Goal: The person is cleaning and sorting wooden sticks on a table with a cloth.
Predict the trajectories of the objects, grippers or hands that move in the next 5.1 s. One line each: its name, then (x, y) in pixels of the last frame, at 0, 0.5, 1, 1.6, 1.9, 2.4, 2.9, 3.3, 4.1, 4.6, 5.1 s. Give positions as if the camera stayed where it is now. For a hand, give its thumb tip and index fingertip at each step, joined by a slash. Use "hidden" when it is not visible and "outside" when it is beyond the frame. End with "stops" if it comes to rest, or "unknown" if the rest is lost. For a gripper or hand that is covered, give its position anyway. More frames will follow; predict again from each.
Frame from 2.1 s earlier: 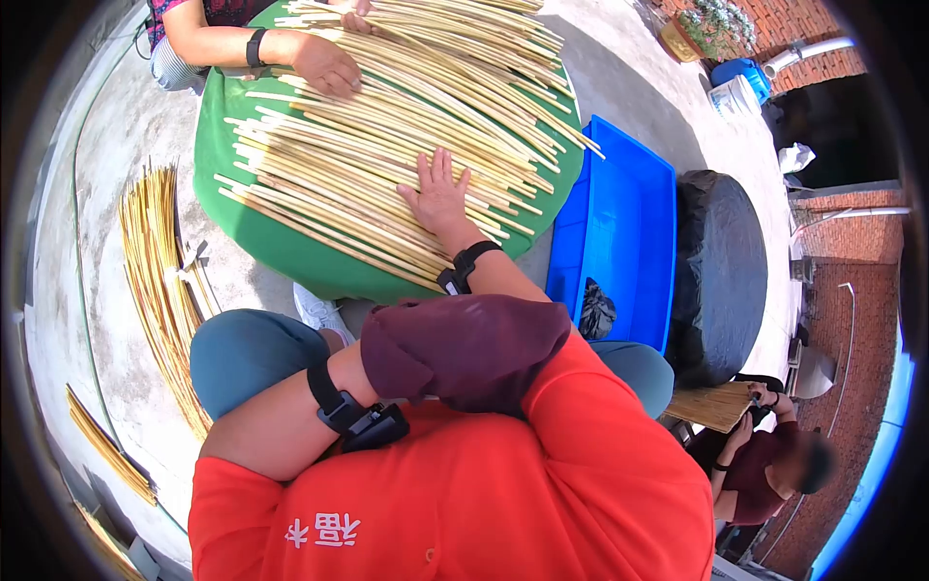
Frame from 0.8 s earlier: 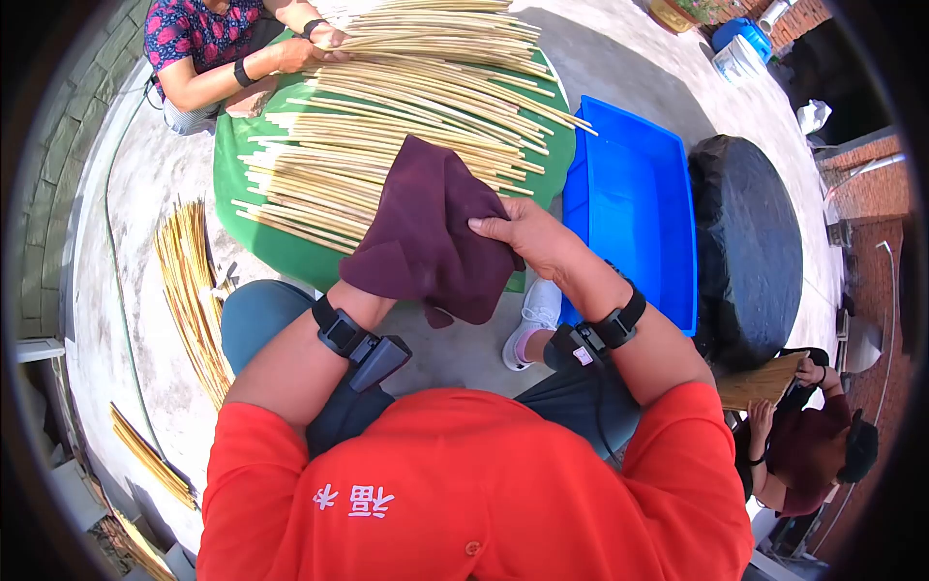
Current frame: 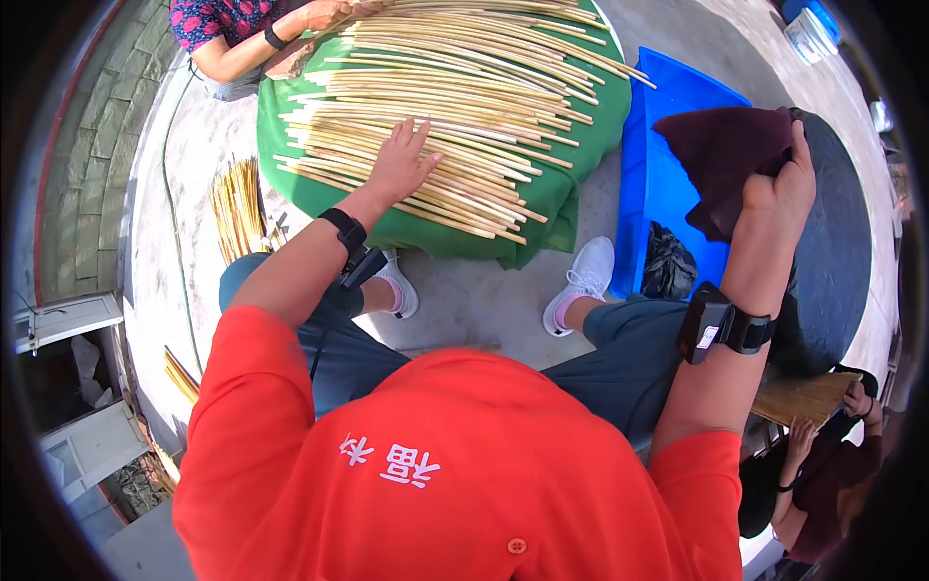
maroon cloth: (726, 160) (698, 146) (697, 156) (689, 148) (688, 132) (693, 124) (683, 120) (702, 125) (704, 120) (698, 127) (672, 121)
left hand: (434, 152)/(421, 121) (477, 151)/(464, 117) (477, 151)/(464, 116) (484, 120)/(470, 89) unknown
right hand: (788, 117)/(781, 111) (758, 96)/(748, 91) (754, 98)/(738, 89) (734, 82)/(723, 80) (731, 74)/(717, 72) (735, 77)/(722, 76) (734, 73)/(719, 70) (744, 79)/(732, 76) (743, 75)/(735, 73) (742, 81)/(733, 80) (712, 66)/(703, 68)

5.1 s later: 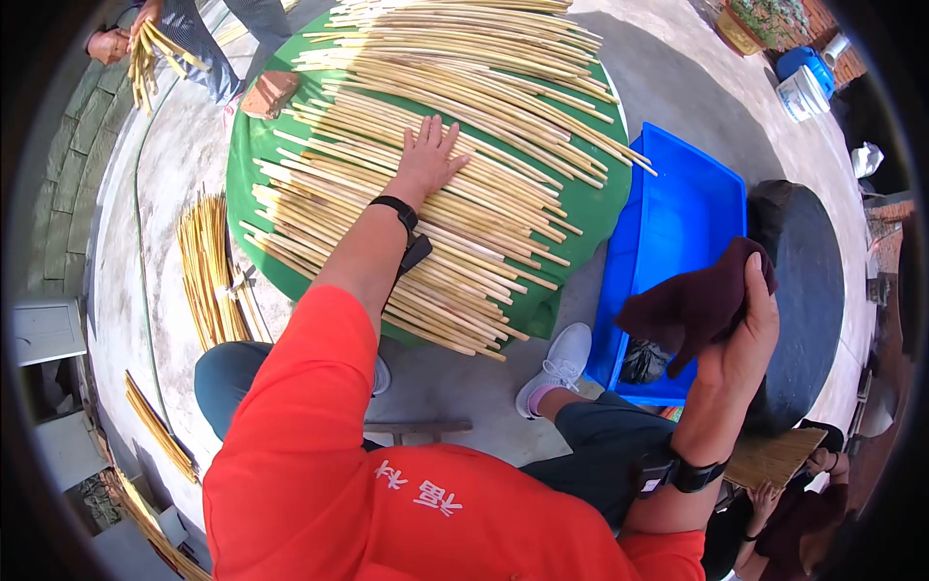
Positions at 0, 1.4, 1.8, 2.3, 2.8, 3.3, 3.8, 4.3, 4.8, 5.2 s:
maroon cloth: (697, 305) (699, 313) (700, 315) (536, 404) (422, 407) (330, 381) (340, 291) (375, 258) stops
pile of pale wooden sticks: (406, 218) (408, 211) (407, 213) (385, 195) stops
left hand: (465, 153)/(454, 120) (465, 194)/(447, 156) (450, 155)/(422, 114) (491, 403)/(515, 352) (434, 376)/(467, 380) (316, 331)/(357, 313) (346, 239)/(380, 242) (391, 199)/(420, 211) stops
right hand: (759, 255)/(746, 246) (756, 260)/(748, 252) (757, 258)/(756, 254) (512, 393)/(503, 336) (435, 383)/(429, 330) (517, 111)/(521, 111) (448, 112)/(469, 84) (433, 159)/(446, 119) (495, 105)/(497, 100) (503, 100)/(506, 95)

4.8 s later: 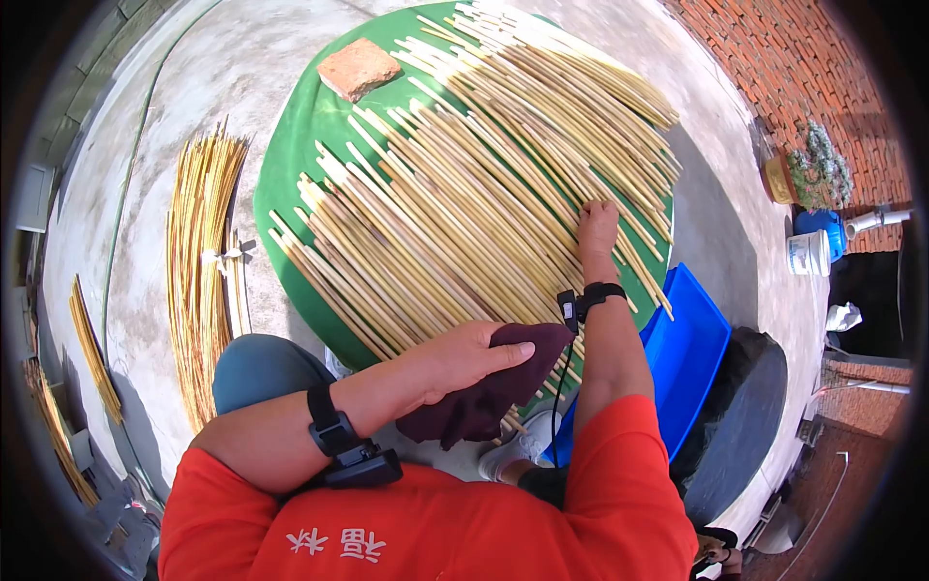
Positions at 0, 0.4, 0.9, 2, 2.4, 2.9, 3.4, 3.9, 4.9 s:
maroon cloth: (488, 385) (484, 384) (489, 388) (469, 371) (460, 393) (417, 382) (398, 396) (425, 414) (448, 468)
single long wooden stick: hidden hidden (579, 153) (527, 167) (497, 194) (363, 294) (365, 312) (393, 303) hidden
left hand: (536, 345)/(540, 352) (530, 346)/(534, 350) (529, 352)/(536, 357) (495, 318)/(487, 303) (481, 341)/(479, 320) (396, 304)/(415, 297) (352, 304)/(384, 311) (443, 358)/(452, 367) (480, 444)/(491, 444)
right hand: (583, 207)/(586, 204) (593, 209)/(598, 205) (618, 246)/(626, 238) (544, 210)/(522, 210) (528, 246)/(509, 245) (508, 407)/(501, 386) (584, 457)/(578, 444) (583, 448)/(581, 440) (562, 207)/(588, 185)

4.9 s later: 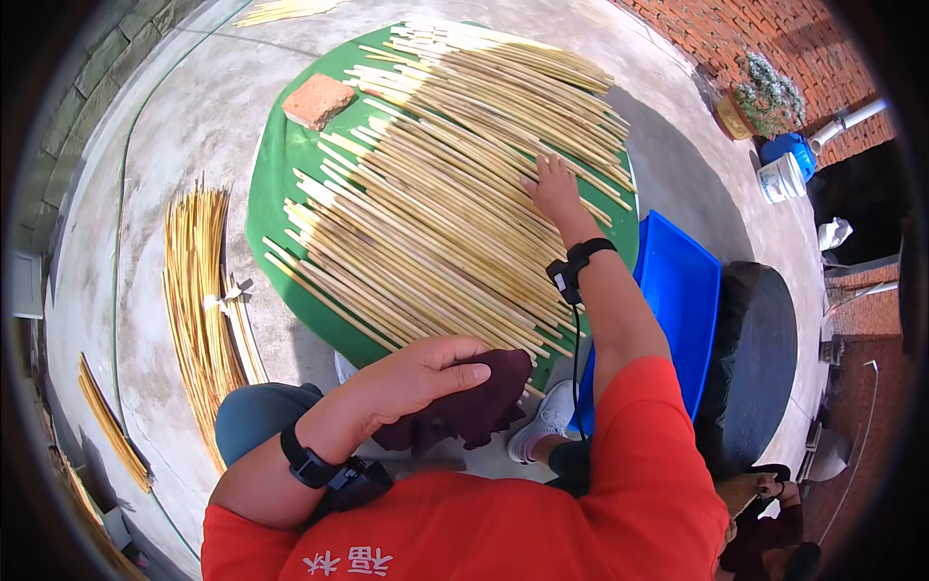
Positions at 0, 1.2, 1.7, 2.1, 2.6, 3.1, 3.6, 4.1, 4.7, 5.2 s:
maroon cloth: (464, 402) (471, 322) (473, 332) (470, 341) (476, 350) (481, 365) (478, 401) (484, 399) (481, 408) (473, 407)
left hand: (488, 368)/(500, 372) (495, 285)/(503, 297) (500, 294)/(506, 307) (500, 301)/(506, 315) (503, 310)/(511, 323) (503, 318)/(511, 327) (501, 359)/(511, 363) (499, 354)/(507, 363) (506, 365)/(512, 375) (503, 368)/(506, 377)
right hand: (522, 177)/(540, 153) (485, 160)/(504, 136) (499, 146)/(518, 129) (518, 137)/(538, 121) (516, 164)/(537, 145) (501, 170)/(519, 144) (495, 183)/(511, 162) (493, 191)/(509, 167) (478, 209)/(498, 177) unknown

